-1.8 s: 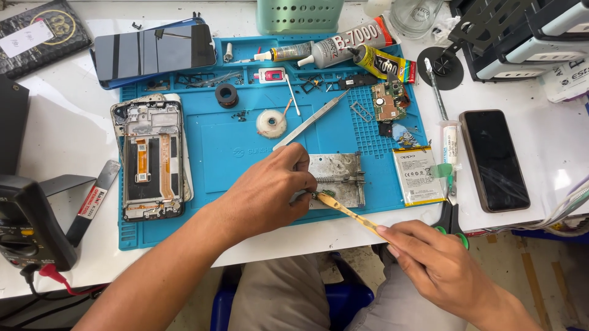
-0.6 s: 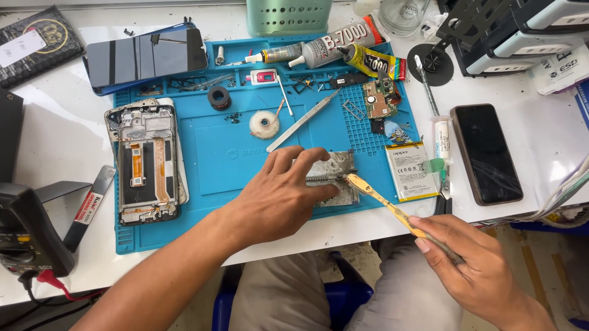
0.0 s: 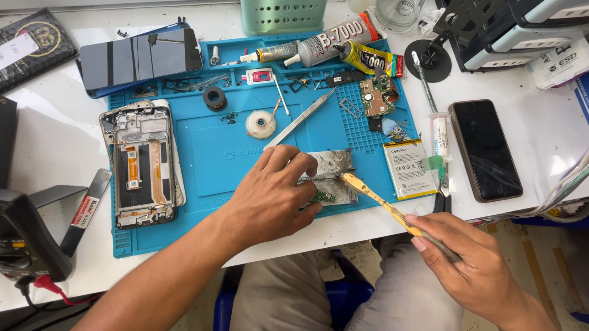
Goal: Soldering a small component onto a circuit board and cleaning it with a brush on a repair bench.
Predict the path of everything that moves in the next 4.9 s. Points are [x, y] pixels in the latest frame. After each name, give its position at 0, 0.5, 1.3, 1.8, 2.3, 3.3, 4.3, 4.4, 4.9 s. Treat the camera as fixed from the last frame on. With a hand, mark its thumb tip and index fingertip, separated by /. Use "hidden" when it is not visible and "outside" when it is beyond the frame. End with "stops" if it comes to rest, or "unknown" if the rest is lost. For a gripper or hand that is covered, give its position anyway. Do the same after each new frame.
yellow toothbrush: [400, 218] [382, 226] [365, 227] [381, 218] [365, 222] [380, 221] [374, 220] [376, 221] [386, 220]
right hand: [418, 242]/[410, 216] [405, 254]/[394, 222] [396, 251]/[375, 227] [406, 249]/[392, 220] [393, 248]/[374, 222] [402, 247]/[385, 223] [399, 244]/[382, 221] [401, 246]/[384, 222] [411, 245]/[398, 221]

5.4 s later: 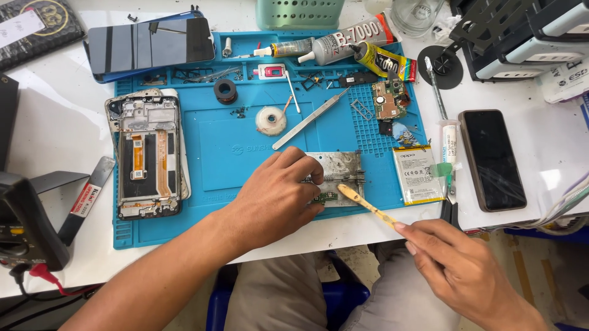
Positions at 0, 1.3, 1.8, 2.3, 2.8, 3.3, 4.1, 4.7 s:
yellow toothbrush: [389, 221] [376, 228] [372, 227] [372, 228] [387, 225] [396, 227] [436, 242] [440, 252]
small green circuit board: [325, 198] [320, 197] [320, 196] [321, 195] [324, 195] [324, 195] [328, 175] [334, 173]
left hand: [323, 212]/[310, 199] [317, 205]/[311, 195] [319, 206]/[310, 187] [318, 206]/[318, 188] [317, 203]/[314, 191] [318, 205]/[315, 189] [319, 181]/[315, 178] [321, 178]/[324, 166]
right hand: [413, 248]/[398, 224] [398, 254]/[387, 227] [392, 254]/[379, 225] [394, 256]/[379, 227] [407, 258]/[400, 229] [413, 256]/[409, 227] [432, 275]/[446, 254] [428, 279]/[442, 265]

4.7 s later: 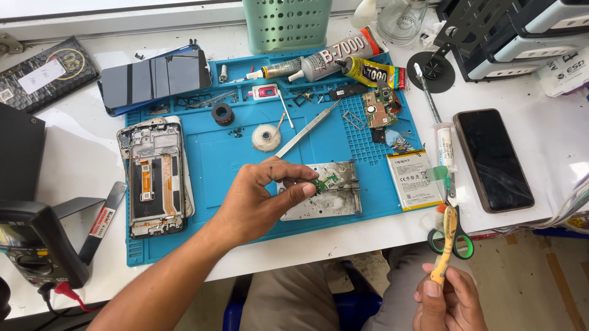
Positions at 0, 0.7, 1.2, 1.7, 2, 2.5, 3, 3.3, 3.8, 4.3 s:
yellow toothbrush: [445, 257] [447, 261] [447, 261] [444, 259] [443, 259] [438, 259] [432, 259] [494, 258] [518, 237] [451, 176]
right hand: [434, 286]/[448, 270] [433, 287]/[453, 271] [431, 287]/[448, 270] [429, 286]/[444, 268] [428, 286]/[442, 268] [425, 285]/[439, 267] [429, 285]/[435, 264] [483, 291]/[482, 253] [510, 266]/[512, 233] [450, 190]/[456, 163]

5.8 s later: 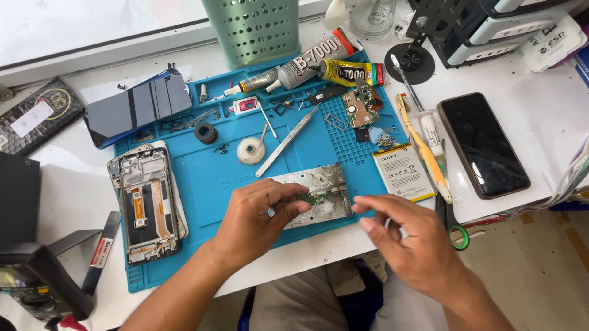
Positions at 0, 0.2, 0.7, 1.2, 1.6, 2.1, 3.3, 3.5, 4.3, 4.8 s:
small green circuit board: [316, 199] [319, 199] [320, 204] [326, 203] [323, 204] [325, 207] [324, 206] [325, 206] [325, 212] [326, 213]
left hand: [308, 210]/[307, 191] [307, 208]/[308, 193] [301, 203]/[312, 194] [315, 218]/[314, 192] [308, 209]/[311, 198] [298, 201]/[301, 192] [315, 215]/[314, 208] [311, 211]/[312, 209] [317, 218]/[314, 218] [317, 214]/[313, 209]
right hand: [365, 223]/[355, 200] [338, 221]/[334, 187] [336, 212]/[331, 197] [342, 212]/[337, 199] [339, 213]/[336, 200] [341, 214]/[338, 202] [341, 215]/[337, 201] [343, 217]/[338, 200] [338, 219]/[329, 199] [340, 232]/[326, 206]

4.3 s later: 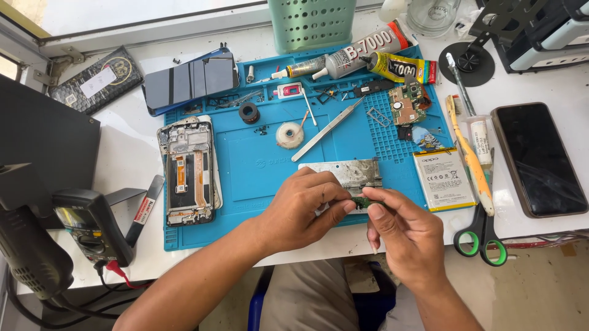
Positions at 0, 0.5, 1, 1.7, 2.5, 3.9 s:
small green circuit board: [361, 202] [362, 204] [382, 197] [395, 197] [399, 199] [401, 199]
opened phone frame with orange flex cables: [190, 173] [190, 173] [193, 166] [194, 169] [190, 171] [270, 122]
left hand: [354, 207]/[349, 206] [353, 203]/[348, 198] [221, 168]/[182, 144] [222, 179]/[169, 156] [212, 182]/[164, 167] [263, 129]/[273, 112]
right hand: [373, 211]/[366, 190] [374, 224]/[363, 197] [398, 224]/[388, 203] [393, 218]/[399, 200] [396, 217]/[410, 189] [396, 216]/[408, 187]

